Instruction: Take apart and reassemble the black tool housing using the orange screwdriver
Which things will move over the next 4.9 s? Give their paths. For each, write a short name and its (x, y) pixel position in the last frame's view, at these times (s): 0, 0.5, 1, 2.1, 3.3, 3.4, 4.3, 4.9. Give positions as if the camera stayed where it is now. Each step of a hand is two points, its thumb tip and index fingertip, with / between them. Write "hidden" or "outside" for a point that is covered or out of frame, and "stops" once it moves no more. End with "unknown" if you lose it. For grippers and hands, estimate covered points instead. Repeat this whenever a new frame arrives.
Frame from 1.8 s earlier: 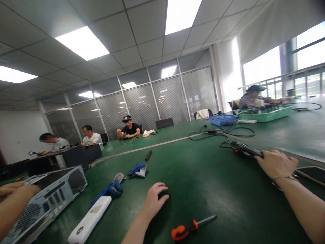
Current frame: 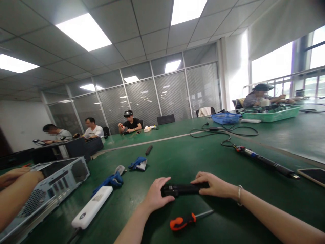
black housing half shell: (186, 189) (186, 193) (186, 193) (186, 196) (179, 178) stops
black corded electric screwdriver body: (265, 161) (265, 161) hidden (185, 179) (180, 183) stops
left hand: (173, 200)/(171, 180) (176, 205)/(175, 191) (175, 205)/(175, 191) (176, 209)/(174, 192) (162, 183)/(166, 174) stops
right hand: (201, 192)/(192, 184) (233, 161)/(235, 152) unknown

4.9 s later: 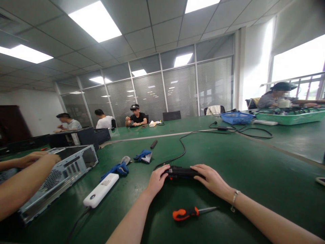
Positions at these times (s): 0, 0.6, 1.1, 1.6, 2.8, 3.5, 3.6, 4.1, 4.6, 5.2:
left hand: (167, 174)/(171, 167) (167, 174)/(171, 167) (167, 174)/(171, 167) (169, 175)/(171, 167) (173, 183)/(173, 167) stops

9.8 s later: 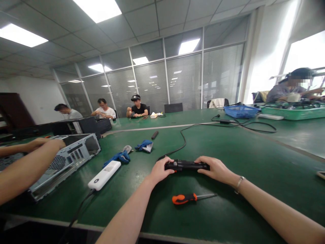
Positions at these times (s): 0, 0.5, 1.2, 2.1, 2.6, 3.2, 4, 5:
black corded electric screwdriver body: (190, 169) (193, 169) (190, 170) (205, 168) stops
orange-handled screwdriver: (191, 198) (191, 198) (188, 158) (180, 162) (178, 164) (179, 165) (179, 163) (181, 159)
right hand: (200, 170)/(196, 164) (190, 193)/(185, 182) (189, 162)/(188, 148) (183, 166)/(175, 156) (182, 168)/(175, 158) (182, 167)/(176, 158) (182, 167)/(177, 157) (185, 164)/(180, 152)

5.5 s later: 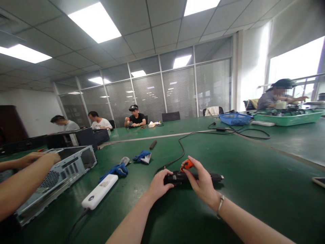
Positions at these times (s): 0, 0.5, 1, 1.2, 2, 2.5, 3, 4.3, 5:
black housing half shell: (186, 178) (189, 179) (192, 181) (192, 180) (192, 180) (192, 180) (193, 180) (198, 181) (195, 180)
black corded electric screwdriver body: (192, 180) (192, 182) (196, 183) (196, 182) (196, 182) (196, 182) (196, 182) (203, 183) (199, 182)
orange-handled screwdriver: (186, 166) (185, 162) (185, 159) (185, 160) (185, 163) (183, 164) (183, 165) (175, 175) (167, 167)
left hand: (173, 187)/(173, 176) (177, 190)/(177, 177) (181, 191)/(180, 178) (181, 191)/(180, 178) (181, 191)/(180, 178) (182, 191)/(181, 178) (180, 187)/(181, 174) (177, 189)/(178, 183) (175, 187)/(178, 185)
right hand: (188, 171)/(187, 158) (186, 164)/(185, 150) (185, 164)/(184, 149) (185, 165)/(182, 152) (186, 167)/(182, 155) (185, 168)/(181, 154) (185, 169)/(181, 154) (178, 179)/(173, 170) (172, 172)/(162, 160)

